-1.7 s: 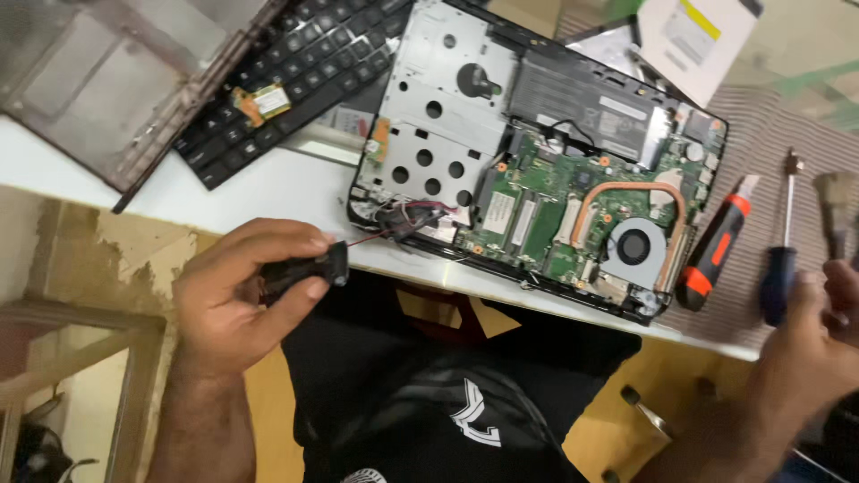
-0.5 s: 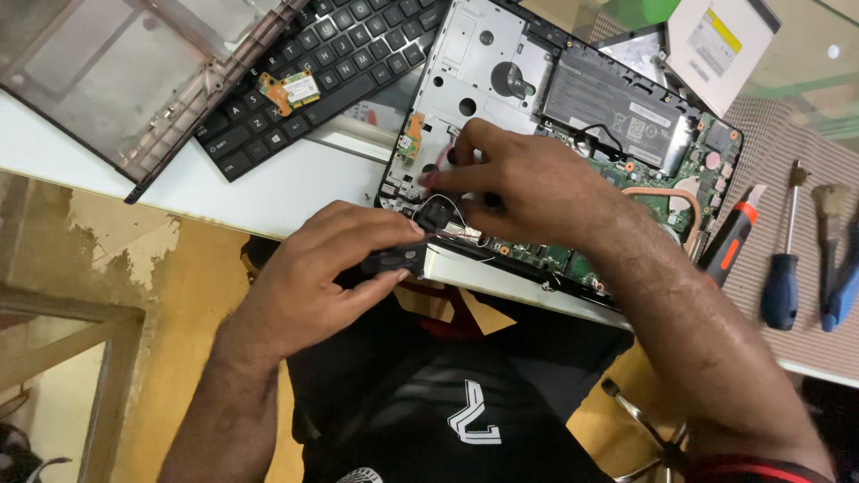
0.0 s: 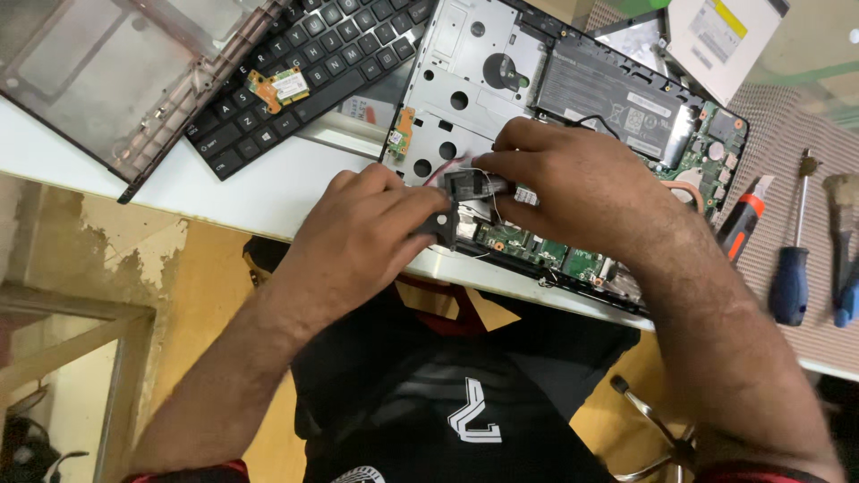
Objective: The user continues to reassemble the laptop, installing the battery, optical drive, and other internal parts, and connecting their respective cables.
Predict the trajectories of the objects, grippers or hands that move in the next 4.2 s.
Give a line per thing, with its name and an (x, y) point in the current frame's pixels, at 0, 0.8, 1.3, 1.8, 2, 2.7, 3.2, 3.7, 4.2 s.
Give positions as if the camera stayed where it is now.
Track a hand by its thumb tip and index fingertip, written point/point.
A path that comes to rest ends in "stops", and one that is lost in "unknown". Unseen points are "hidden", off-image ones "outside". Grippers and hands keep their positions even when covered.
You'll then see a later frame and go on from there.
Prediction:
black laptop speaker module with wire: (438, 224) (454, 201) (449, 214) (454, 211) (452, 213) (446, 205) (455, 198) (439, 151) (466, 170)
black oblong laptop speaker module: (476, 185) (498, 186) (522, 187) (511, 202) (511, 202) (523, 197) (528, 199) (521, 190) (505, 211)
left hand: (431, 249)/(443, 210) (442, 214)/(455, 192) (443, 244)/(468, 204) (429, 231)/(456, 202) (431, 233)/(459, 198) (429, 209)/(460, 194) (427, 196)/(457, 187) (409, 165)/(422, 154) (435, 178)/(453, 168)
right hand: (497, 210)/(474, 168) (512, 198)/(496, 179) (529, 205)/(519, 182) (521, 226)/(514, 201) (521, 229)/(515, 201) (539, 215)/(530, 187) (544, 219)/(537, 195) (536, 217)/(533, 176) (516, 241)/(513, 205)

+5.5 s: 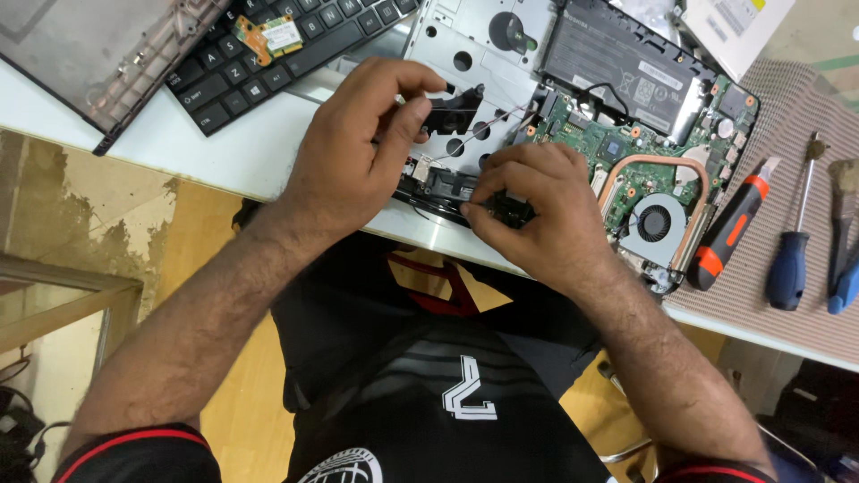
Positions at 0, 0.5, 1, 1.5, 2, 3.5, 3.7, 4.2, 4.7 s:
black laptop speaker module with wire: (451, 111) (457, 118) (453, 129) (461, 125) (460, 106) (619, 303) (639, 295) (829, 239) (770, 222)
black oblong laptop speaker module: (456, 186) (443, 174) (434, 173) (443, 177) (460, 159) (635, 318) (652, 309) (831, 252) (776, 234)
left hand: (422, 110)/(440, 100) (424, 110)/(442, 101) (430, 116)/(444, 108) (437, 116)/(452, 104) (430, 101)/(446, 89) (615, 339)/(639, 310) (610, 331)/(643, 296) (260, 136)/(252, 123) (296, 65)/(284, 15)
right hand: (465, 218)/(482, 213) (450, 210)/(469, 205) (455, 206)/(452, 187) (496, 184)/(459, 175) (470, 188)/(464, 153) (610, 344)/(616, 285) (627, 334)/(640, 280) (817, 255)/(849, 244) (761, 245)/(800, 226)

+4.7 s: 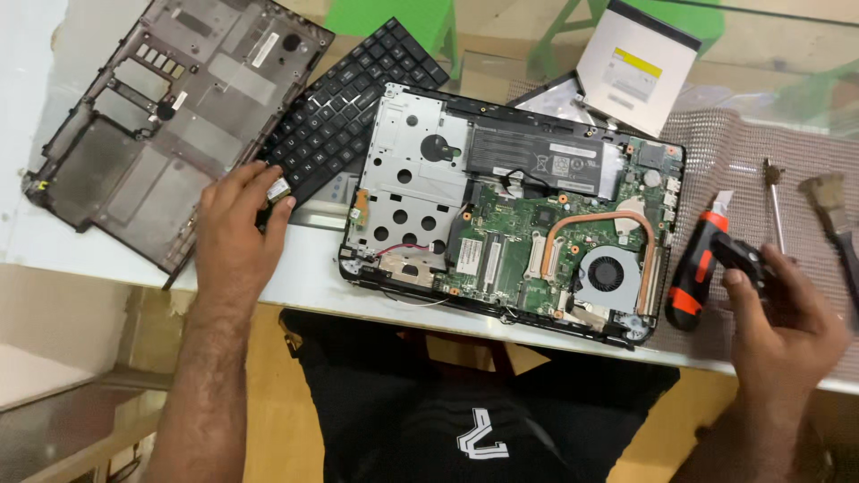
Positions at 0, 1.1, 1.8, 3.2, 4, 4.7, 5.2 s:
black laptop speaker module with wire: (737, 258) (740, 281) (751, 283) (763, 213) (760, 202) stops
black oblong laptop speaker module: (746, 268) (746, 291) (758, 293) (771, 225) (768, 216) stops
small wireless card with orange board: (277, 190) hidden hidden (757, 255) (749, 245) stops
silver optical drive with yellow label: (636, 70) (636, 70) (636, 70) (636, 70) (636, 70) (632, 65) (634, 28)
left hand: (288, 209)/(278, 180) (414, 244)/(457, 216) (427, 235)/(455, 213) (486, 369)/(485, 356) (401, 271)/(392, 244) (363, 296)/(357, 283) (409, 280)/(397, 236)
right hand: (734, 281)/(768, 257) (738, 300)/(768, 282) (745, 303)/(781, 287) (787, 231)/(776, 211) (765, 210)/(805, 163) (625, 135)/(626, 26) (620, 107)/outside

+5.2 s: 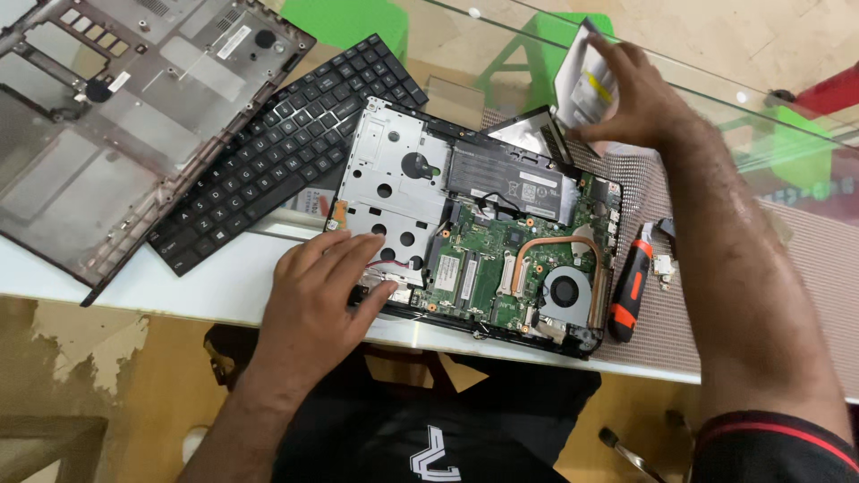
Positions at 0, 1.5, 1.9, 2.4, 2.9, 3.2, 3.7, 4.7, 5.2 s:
silver optical drive with yellow label: (588, 81) (371, 162) (370, 150) (369, 172) (557, 94) (675, 140) (688, 147) (779, 205) (779, 205)
left hand: (394, 295)/(383, 249) (376, 330)/(380, 318) (399, 370)/(383, 320) (388, 327)/(376, 315) (393, 332)/(383, 318) (419, 331)/(411, 315) (440, 323)/(433, 301) (439, 329)/(439, 290) (372, 252)/(327, 212)
right hand: (577, 145)/(591, 38) (366, 226)/(378, 102) (373, 221)/(392, 77) (371, 259)/(373, 116) (517, 143)/(570, 51) (621, 170)/(692, 107) (614, 171)/(671, 129) (642, 231)/(637, 218) (615, 239)/(624, 223)

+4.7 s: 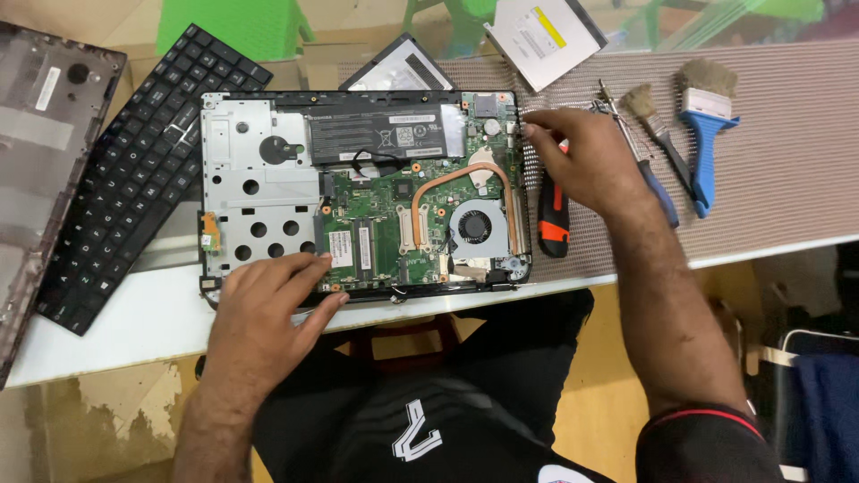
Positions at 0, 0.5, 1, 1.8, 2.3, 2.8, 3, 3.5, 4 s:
left hand: (343, 306)/(330, 268) (242, 252)/(191, 227) (231, 241)/(196, 224) (194, 243)/(184, 225) (193, 241)/(187, 226) (167, 240)/(183, 231) (165, 240)/(173, 229) (175, 237)/(184, 252) (140, 253)/(176, 275)
right hand: (526, 135)/(526, 122) (506, 153)/(521, 131) (516, 150)/(522, 128) (515, 134)/(524, 113) (506, 156)/(531, 118) (506, 199)/(539, 114) (510, 209)/(540, 124) (528, 220)/(579, 133) (532, 234)/(597, 145)

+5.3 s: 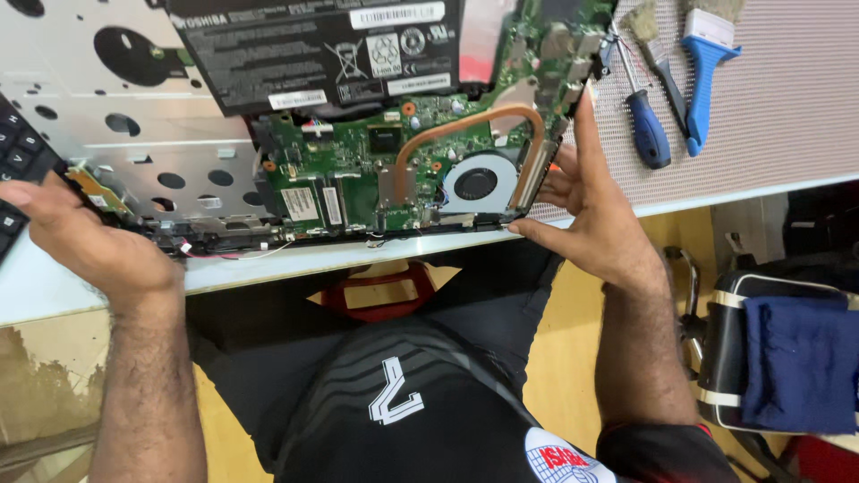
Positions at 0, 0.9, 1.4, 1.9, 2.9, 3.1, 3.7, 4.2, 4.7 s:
open laptop with exposed motherboard: (329, 107) (307, 132) (303, 121) (306, 111) (335, 123) (341, 124) (354, 133) (362, 132) (374, 128)
left hand: (14, 210)/(87, 205) outside/(38, 148) outside/(85, 225) outside/(89, 200) (4, 229)/(91, 178) (120, 246)/(98, 175) (168, 257)/(141, 208) (164, 248)/(140, 211) (169, 246)/(141, 204)
right hand: (515, 232)/(593, 104) (520, 223)/(620, 149) (517, 227)/(617, 146) (518, 233)/(617, 141) (523, 228)/(620, 148) (522, 226)/(617, 148) (521, 224)/(622, 146) (530, 218)/(634, 155) (528, 223)/(624, 163)

